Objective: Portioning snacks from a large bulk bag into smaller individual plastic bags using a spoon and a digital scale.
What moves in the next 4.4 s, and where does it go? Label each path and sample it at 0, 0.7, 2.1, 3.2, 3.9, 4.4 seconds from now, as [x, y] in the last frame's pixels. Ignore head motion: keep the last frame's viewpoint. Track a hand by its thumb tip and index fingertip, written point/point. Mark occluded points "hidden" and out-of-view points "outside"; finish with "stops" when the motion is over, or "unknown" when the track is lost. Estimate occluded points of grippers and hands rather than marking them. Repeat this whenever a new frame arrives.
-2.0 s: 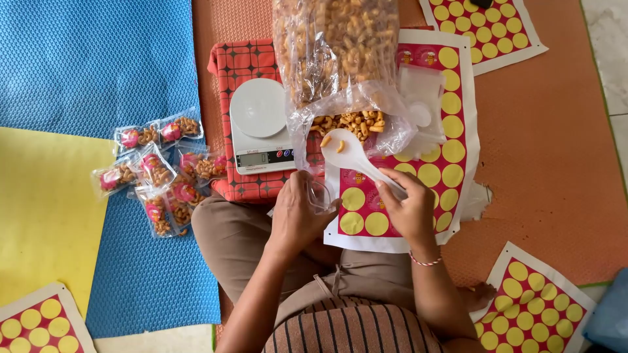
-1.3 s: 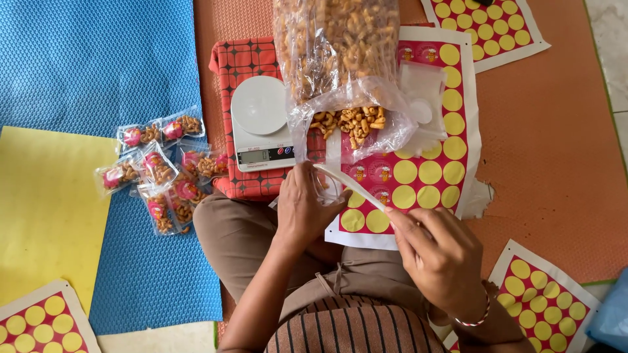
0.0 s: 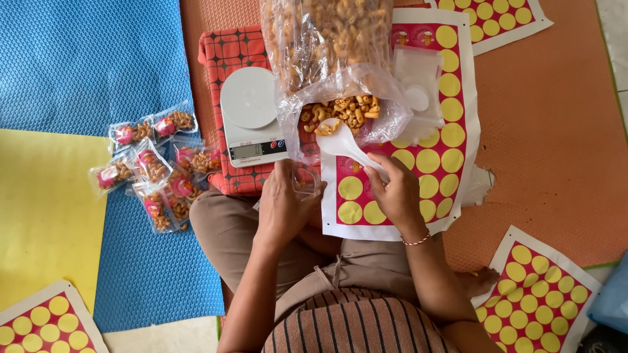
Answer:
white plastic spoon: [351, 149] [372, 156] [342, 130] [337, 160] [349, 161] [368, 168]
small clear plastic bag: [304, 182] [314, 180] [307, 183] [296, 193] [303, 193] [317, 184]
left hand: [328, 188]/[297, 176] [336, 186]/[305, 167] [331, 189]/[297, 169] [318, 200]/[284, 176] [327, 200]/[295, 176] [336, 186]/[305, 167]
right hand: [366, 167]/[368, 154] [402, 180]/[403, 166] [357, 156]/[350, 139] [356, 173]/[353, 164] [367, 182]/[368, 167] [392, 193]/[393, 178]

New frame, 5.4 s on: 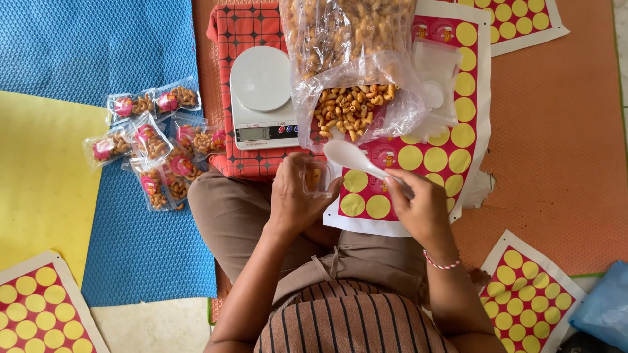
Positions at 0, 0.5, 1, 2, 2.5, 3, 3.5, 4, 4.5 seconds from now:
white plastic spoon: [363, 164] [347, 149] [354, 152] [359, 155] [357, 155] [369, 143] [352, 145] [346, 151] [351, 173]
small clear plastic bag: [314, 177] [309, 176] [311, 176] [322, 184] [328, 188] [330, 190] [338, 189] [330, 193] [320, 172]
left hand: [344, 179]/[313, 163] [336, 178]/[304, 159] [336, 178]/[306, 158] [342, 191]/[317, 166] [347, 194]/[325, 166] [345, 202]/[328, 177] [351, 198]/[335, 174] [345, 202]/[327, 177] [340, 177]/[308, 157]
right hand: [387, 179]/[385, 171] [365, 164]/[367, 154] [372, 170]/[374, 158] [376, 171]/[377, 162] [375, 174]/[378, 162] [384, 165]/[385, 151] [369, 168]/[368, 154] [360, 171]/[362, 160] [382, 203]/[380, 192]

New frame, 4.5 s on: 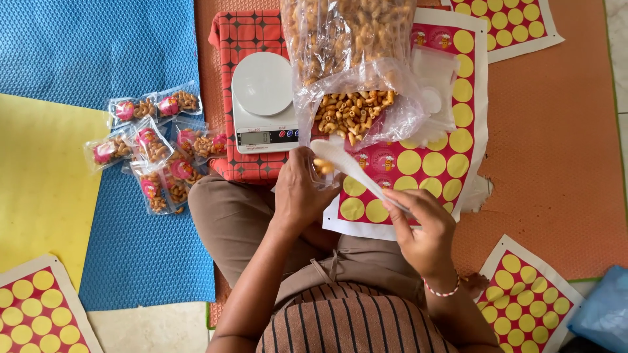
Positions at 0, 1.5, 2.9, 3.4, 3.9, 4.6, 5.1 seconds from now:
white plastic spoon: [353, 171] [355, 146] [395, 169] [345, 142] [352, 147] [359, 120] [343, 129]
small clear plastic bag: [322, 171] [327, 183] [336, 186] [323, 204] [319, 203] [325, 184] [316, 200]
left hand: [342, 176]/[311, 155] [343, 190]/[320, 169] [359, 190]/[331, 171] [344, 208]/[319, 189] [343, 208]/[317, 189] [346, 193]/[322, 167] [339, 209]/[316, 185]
right hand: [384, 200]/[382, 189] [369, 165]/[371, 152] [424, 192]/[424, 177] [360, 158]/[362, 152] [371, 169]/[369, 152] [392, 139]/[383, 126] [369, 153]/[363, 141]

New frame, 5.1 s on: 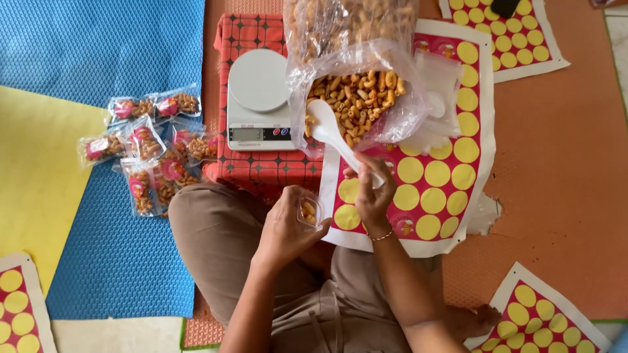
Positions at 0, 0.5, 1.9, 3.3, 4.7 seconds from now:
white plastic spoon: [338, 140] [337, 142] [385, 165] [368, 149] [354, 222]
small clear plastic bag: [308, 211] [306, 211] [307, 189] [315, 195] [323, 197]
left hand: [332, 221]/[309, 196] [331, 221]/[306, 198] [335, 197]/[301, 171] [341, 207]/[309, 180] [341, 208]/[315, 166]
right hand: [364, 165]/[357, 152] [368, 166]/[359, 152] [408, 192]/[399, 180] [407, 164]/[397, 156] [386, 264]/[380, 253]

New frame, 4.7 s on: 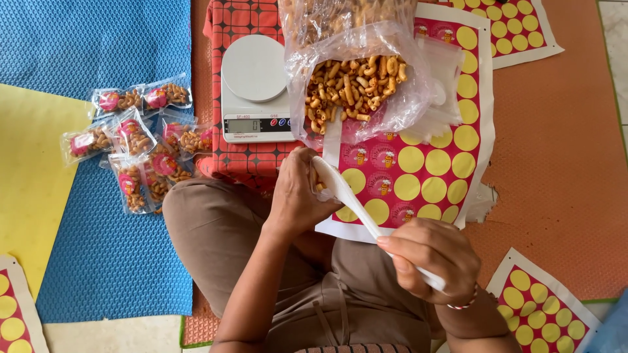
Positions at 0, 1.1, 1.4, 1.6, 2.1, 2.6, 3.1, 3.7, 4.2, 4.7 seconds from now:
white plastic spoon: [359, 210] [356, 142] [356, 142] [363, 145] [388, 191] [371, 147] [347, 133] stops
small clear plastic bag: [322, 184] [312, 189] [312, 188] [312, 185] [322, 171] [313, 179] [311, 175] [350, 181] [357, 182] [317, 185]
left hand: [341, 195]/[314, 153] [335, 197]/[307, 173] [334, 196]/[307, 171] [334, 193]/[304, 169] [342, 185]/[311, 159] [338, 189]/[304, 162] [338, 187]/[301, 156] [364, 190]/[345, 161] [376, 195]/[359, 164] [335, 197]/[315, 161]
right hand: [392, 253]/[386, 241] [398, 156]/[385, 146] [403, 155]/[391, 147] [412, 160]/[399, 151] [440, 220]/[427, 212] [407, 150]/[394, 144] [380, 160]/[368, 159] [350, 183]/[348, 175] [356, 190]/[364, 192] [359, 162]/[374, 147]

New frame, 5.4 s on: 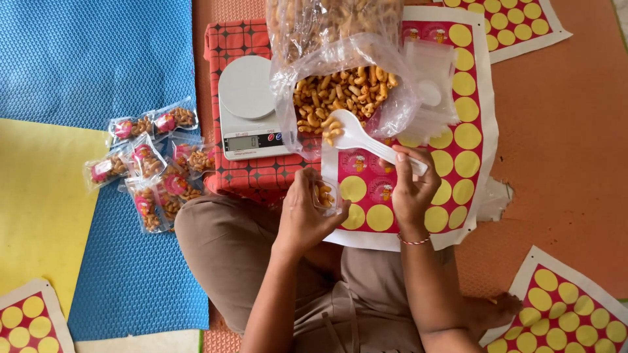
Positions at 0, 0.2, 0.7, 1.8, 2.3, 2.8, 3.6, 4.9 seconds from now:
white plastic spoon: [368, 142] [371, 137] [380, 138] [353, 148] [349, 148] [358, 152] [363, 155] [379, 172]
small clear plastic bag: [325, 196] [328, 197] [326, 192] [309, 187] [321, 193] [330, 195] [334, 190] [320, 186]
left hand: [348, 204]/[318, 178] [351, 206]/[321, 180] [348, 201]/[319, 174] [336, 194]/[307, 170] [346, 199]/[316, 165] [352, 206]/[313, 152] [359, 202]/[309, 142] [344, 194]/[311, 172]
right hand: [399, 153]/[395, 145] [404, 153]/[399, 145] [425, 151]/[420, 145] [375, 175]/[368, 167] [375, 168]/[370, 160] [396, 170]/[391, 161] [404, 172]/[398, 164] [435, 195]/[429, 185]

